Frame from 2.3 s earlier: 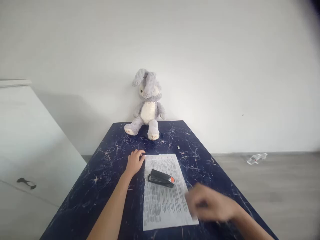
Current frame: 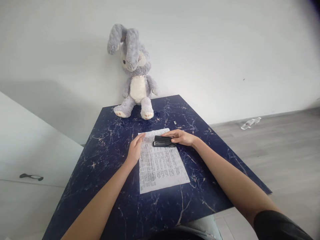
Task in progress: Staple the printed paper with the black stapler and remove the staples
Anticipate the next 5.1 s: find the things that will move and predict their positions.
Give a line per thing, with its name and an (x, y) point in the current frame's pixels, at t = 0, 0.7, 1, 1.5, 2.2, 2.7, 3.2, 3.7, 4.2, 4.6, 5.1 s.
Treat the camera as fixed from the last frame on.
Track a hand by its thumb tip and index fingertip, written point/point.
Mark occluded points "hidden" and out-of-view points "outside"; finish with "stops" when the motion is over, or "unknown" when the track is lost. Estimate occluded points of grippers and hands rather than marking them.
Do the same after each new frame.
black stapler: (164, 141) (164, 142) (164, 142) (164, 142) (164, 141) (164, 141) (164, 141) (164, 144) (176, 143) (172, 144) (182, 143)
printed paper: (161, 159) (161, 159) (161, 159) (161, 159) (161, 159) (161, 159) (161, 159) (161, 164) (173, 163) (170, 164) (178, 161)
left hand: (142, 137)/(146, 134) (141, 137)/(145, 134) (141, 137)/(146, 135) (142, 137)/(147, 136) (144, 142)/(150, 138) (148, 146)/(153, 142) (149, 146)/(154, 141) (144, 142)/(149, 140) (146, 143)/(151, 142) (146, 143)/(150, 142) (142, 140)/(146, 140)
right hand: (172, 142)/(163, 135) (172, 142)/(162, 136) (172, 142)/(162, 136) (171, 142)/(162, 136) (172, 130)/(169, 124) (173, 131)/(169, 130) (176, 129)/(169, 124) (166, 149)/(161, 146) (179, 148)/(173, 144) (174, 150)/(170, 147) (179, 128)/(174, 123)

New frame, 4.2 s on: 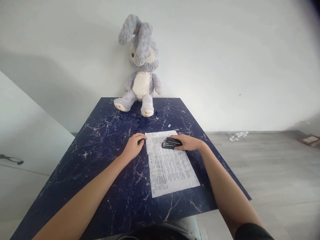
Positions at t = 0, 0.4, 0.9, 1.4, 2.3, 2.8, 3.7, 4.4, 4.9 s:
black stapler: (172, 143) (168, 144) (178, 144) (150, 146) (140, 148) (153, 147) (149, 148) (149, 139) (147, 138)
printed paper: (169, 162) (164, 163) (172, 161) (138, 162) (125, 168) (141, 164) stops
left hand: (143, 140)/(148, 140) (143, 140)/(148, 139) (140, 136)/(144, 136) (83, 124)/(83, 135) (74, 130)/(75, 138) (137, 140)/(142, 137) (126, 125)/(134, 129) (130, 126)/(138, 129) (140, 134)/(141, 134)
right hand: (175, 148)/(169, 145) (170, 150)/(167, 147) (178, 130)/(173, 125) (142, 137)/(141, 127) (132, 140)/(130, 129) (153, 144)/(153, 142) (156, 156)/(151, 150) (154, 142)/(144, 136) (153, 141)/(141, 136)

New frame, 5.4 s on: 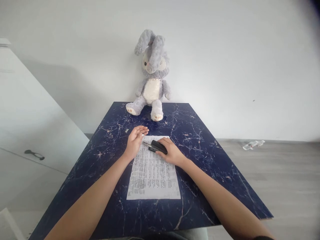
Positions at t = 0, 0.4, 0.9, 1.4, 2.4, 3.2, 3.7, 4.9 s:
black stapler: (158, 147) (158, 148) (160, 149) (160, 149) (159, 147) (159, 146) (159, 147) (160, 154)
small strip of staples: hidden hidden (171, 131) (181, 131) stops
left hand: (143, 132)/(144, 128) (155, 142)/(159, 132) (138, 131)/(142, 130) (130, 135)/(133, 134) (146, 138)/(152, 137) (148, 146)/(151, 144) (149, 146)/(151, 143) (155, 155)/(156, 144)
right hand: (158, 151)/(157, 144) (155, 147)/(152, 144) (173, 133)/(171, 132) (182, 131)/(182, 132) (158, 150)/(161, 149) (158, 151)/(161, 149) (158, 151)/(161, 149) (159, 157)/(158, 152)

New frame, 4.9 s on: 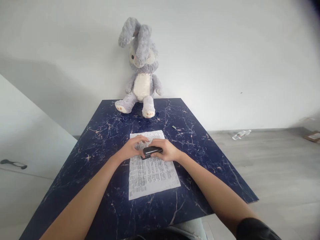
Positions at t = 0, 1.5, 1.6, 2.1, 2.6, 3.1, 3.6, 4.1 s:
black stapler: (153, 152) (170, 152) (168, 153) (165, 155) (161, 158) (162, 156) (164, 155) (161, 141)
printed paper: (151, 164) (140, 159) (140, 159) (141, 161) stops
left hand: (147, 154)/(148, 142) (151, 152)/(157, 145) (151, 152)/(157, 145) (154, 157)/(160, 149) (156, 158)/(160, 152) (153, 156)/(160, 151) (154, 156)/(161, 150) (133, 133)/(137, 140)
right hand: (150, 155)/(149, 151) (168, 160)/(166, 157) (167, 162)/(163, 159) (159, 152)/(157, 154) (153, 151)/(155, 155) (152, 154)/(153, 154) (157, 164)/(157, 163) (159, 142)/(163, 142)

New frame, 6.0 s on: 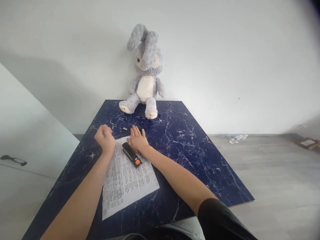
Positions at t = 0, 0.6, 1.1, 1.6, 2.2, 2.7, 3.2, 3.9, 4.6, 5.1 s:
black stapler: (131, 154) (160, 153) (160, 153) (159, 149) (161, 147) (159, 145) (159, 140) (160, 142) stops
printed paper: (127, 174) (154, 171) (156, 159) stops
right hand: (127, 138)/(131, 128) (157, 137)/(159, 130) (159, 134)/(160, 129) (163, 158)/(165, 152) (171, 154)/(163, 148) (162, 152)/(158, 146) (165, 143)/(156, 140) (161, 149)/(162, 145) (163, 147)/(161, 145) (180, 133)/(180, 134)

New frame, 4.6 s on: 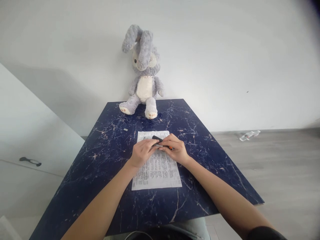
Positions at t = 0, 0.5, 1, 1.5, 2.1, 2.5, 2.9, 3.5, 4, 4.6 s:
black stapler: (161, 143) (162, 144) (162, 144) (162, 144) (162, 144) (161, 144) (161, 144) (161, 145) (162, 145) (158, 150)
small strip of staples: hidden (180, 133) (177, 129) stops
left hand: (158, 148)/(156, 142) (125, 134)/(128, 128) (128, 135)/(131, 134) (126, 134)/(127, 135) (142, 138)/(147, 135) (145, 140)/(150, 134) (148, 142)/(149, 142) (150, 144)/(151, 145) (145, 146)/(151, 145) (152, 155)/(152, 145)
right hand: (161, 147)/(159, 145) (181, 132)/(182, 133) (182, 130)/(180, 129) (181, 132)/(179, 130) (180, 132)/(177, 131) (162, 150)/(158, 138) (163, 148)/(157, 140) (163, 148)/(156, 139) (164, 147)/(158, 140) (157, 153)/(152, 146)

